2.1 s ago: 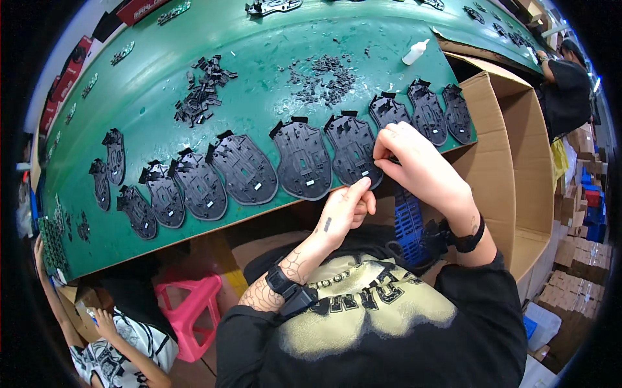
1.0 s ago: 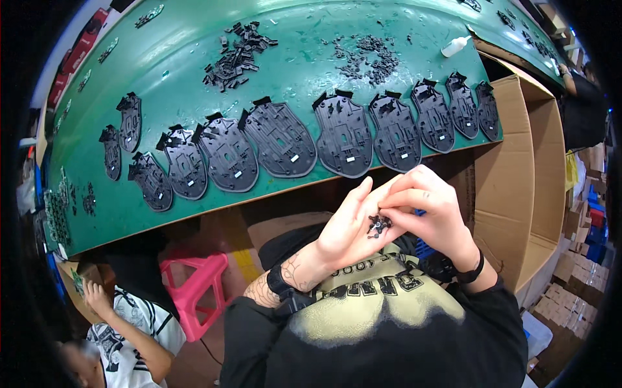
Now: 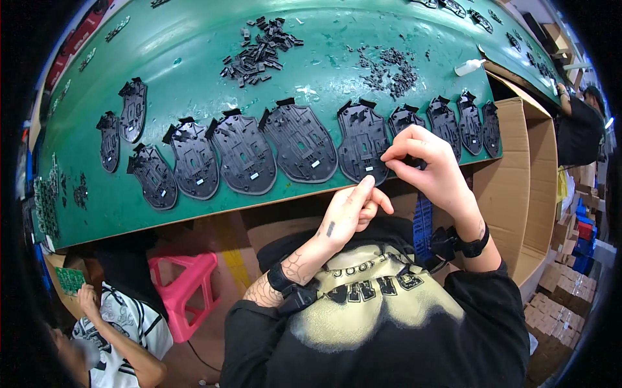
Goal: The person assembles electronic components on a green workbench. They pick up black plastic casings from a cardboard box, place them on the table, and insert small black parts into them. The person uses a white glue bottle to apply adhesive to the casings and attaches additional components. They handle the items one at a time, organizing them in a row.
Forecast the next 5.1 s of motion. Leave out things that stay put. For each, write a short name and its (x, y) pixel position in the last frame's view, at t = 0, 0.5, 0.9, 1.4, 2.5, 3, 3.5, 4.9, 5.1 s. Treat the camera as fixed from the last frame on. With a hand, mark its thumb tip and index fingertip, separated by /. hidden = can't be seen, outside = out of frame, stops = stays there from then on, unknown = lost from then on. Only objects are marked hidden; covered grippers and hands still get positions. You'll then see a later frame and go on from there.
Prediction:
handful of small black parts: hidden hidden hidden hidden hidden hidden hidden (328, 236) (314, 235)
left hand: (367, 175)/(385, 211) (369, 174)/(388, 210) (368, 174)/(388, 210) (367, 172)/(387, 206) (334, 185)/(336, 223) (328, 167)/(335, 210) (328, 166)/(335, 206) (301, 195)/(352, 179) (290, 190)/(341, 178)
right hand: (395, 164)/(392, 156) (391, 163)/(389, 156) (391, 162)/(392, 155) (387, 156)/(396, 150) (362, 160)/(357, 150) (340, 149)/(337, 143) (340, 148)/(339, 142) (345, 230)/(336, 221) (336, 209)/(329, 203)

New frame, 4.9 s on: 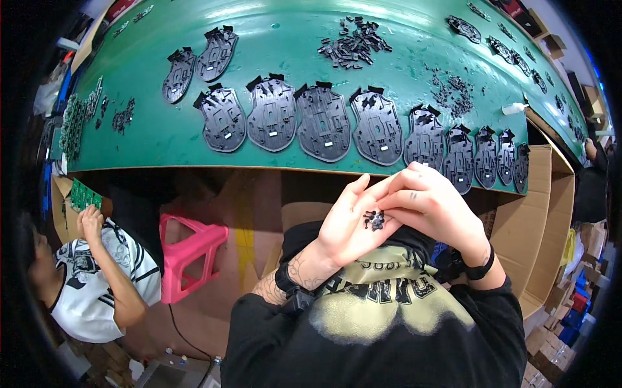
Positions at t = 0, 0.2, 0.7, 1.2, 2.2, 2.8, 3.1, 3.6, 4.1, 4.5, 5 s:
handful of small black parts: (374, 219) (363, 215) hidden hidden (342, 217) (347, 227) (319, 220) hidden hidden hidden (262, 196)
left hand: (362, 175)/(407, 174) (354, 168)/(399, 170) (338, 173)/(340, 206) (347, 158)/(349, 178) (337, 176)/(368, 194) (320, 173)/(377, 171) (291, 173)/(348, 163) (272, 173)/(287, 172) (295, 169)/(293, 145) (294, 170)/(292, 146) (241, 166)/(253, 141)
right hand: (393, 216)/(388, 205) (394, 192)/(390, 185) (367, 135)/(357, 125) (358, 143)/(351, 133) (380, 152)/(377, 142) (359, 213)/(356, 202) (334, 189)/(331, 179) (303, 126)/(298, 120) (305, 133)/(300, 125) (304, 132)/(304, 126) (293, 139)/(288, 128)

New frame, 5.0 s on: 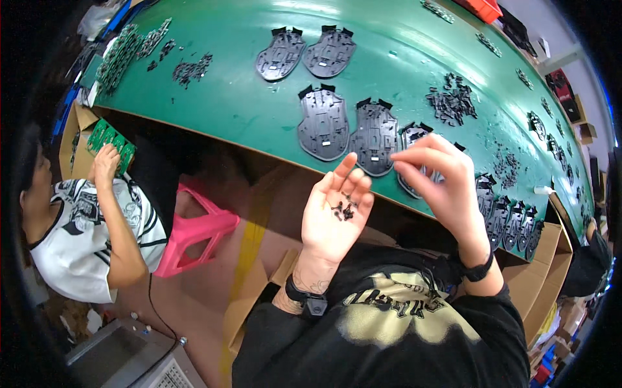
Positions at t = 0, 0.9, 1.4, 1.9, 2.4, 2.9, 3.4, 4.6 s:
black plastic mouse casing: (329, 52) (329, 52) (329, 52) (329, 52) (329, 52) (329, 52) (329, 52) (491, 79)
handful of small black parts: (343, 210) (325, 208) hidden hidden hidden hidden hidden hidden
left hand: (328, 173)/(351, 155) (299, 174)/(317, 153) (337, 174)/(337, 158) (334, 171)/(333, 151) (329, 169)/(333, 153) (488, 169)/(488, 164) (508, 140)/(517, 130) (490, 70)/(476, 59)
right hand: (399, 170)/(399, 160) (366, 142)/(366, 136) (348, 138)/(345, 131) (345, 140)/(346, 134) (340, 131)/(345, 130) (529, 230)/(531, 227) (533, 258)/(533, 256) (526, 273)/(526, 272)

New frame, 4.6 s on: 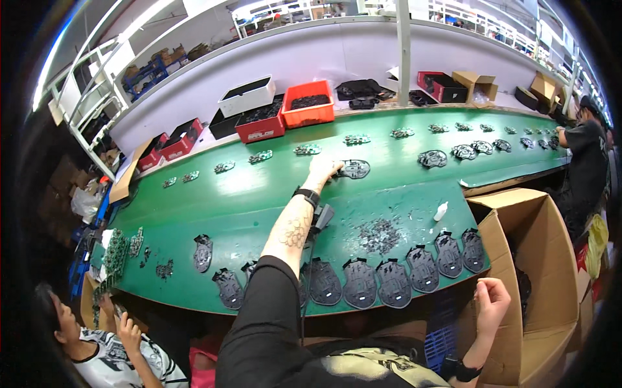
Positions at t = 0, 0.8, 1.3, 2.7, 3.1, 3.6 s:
white glue bottle: (440, 211) (443, 207) (490, 238) (490, 264) (490, 264) (493, 257)
black plastic mouse casing: (353, 169) (372, 160) stops
black plastic mouse casing: (202, 252) (201, 253) (247, 212) (355, 184) stops
left hand: (346, 163)/(335, 163) (206, 244)/(208, 232) (240, 202)/(234, 197) (462, 317)/(465, 326) (461, 342)/(462, 331) (448, 359)/(452, 349)
right hand: (480, 283)/(479, 283) (442, 213)/(443, 203) (495, 235)/(489, 225) (487, 257)/(489, 267) (487, 257)/(487, 266) (481, 251)/(484, 262)

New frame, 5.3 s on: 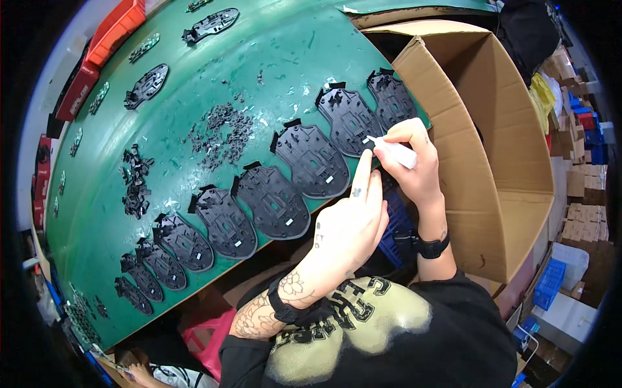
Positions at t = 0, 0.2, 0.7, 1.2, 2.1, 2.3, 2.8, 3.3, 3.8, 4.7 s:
white glue bottle: (396, 152) (405, 157) (376, 182) (372, 178) (337, 224) (336, 224) (340, 225) (295, 247) (283, 244) (238, 255)
left hand: (380, 208)/(372, 173) (382, 208)/(373, 173) (364, 243)/(349, 204) (365, 240)/(348, 205) (309, 254)/(313, 232) (309, 253)/(312, 234) (309, 253)/(313, 237) (255, 251)/(292, 253) (257, 248)/(292, 248) (237, 277)/(219, 255)
right hand: (378, 151)/(389, 140) (385, 153)/(397, 145) (349, 178)/(368, 170) (346, 171)/(364, 165) (324, 230)/(327, 214) (323, 228)/(325, 215) (327, 228)/(330, 214) (288, 253)/(280, 235) (279, 251)/(268, 235) (241, 261)/(222, 246)

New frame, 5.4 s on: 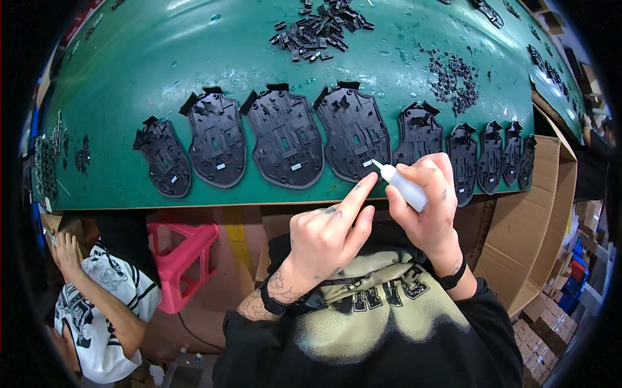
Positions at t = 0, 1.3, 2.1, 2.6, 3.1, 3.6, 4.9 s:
white glue bottle: (401, 186) (349, 187) (342, 202) (278, 180) (275, 180) (258, 174) (244, 144)
left hand: (367, 208)/(369, 173) (321, 214)/(316, 182) (297, 221)/(291, 192) (271, 204)/(257, 177) (269, 202)/(257, 176) (257, 208)/(243, 182) (206, 216)/(186, 197)
right hand: (387, 190)/(400, 168) (338, 192)/(343, 165) (331, 204)/(327, 177) (274, 186)/(260, 161) (272, 185)/(257, 162) (259, 182)/(236, 154) (246, 158)/(231, 132)

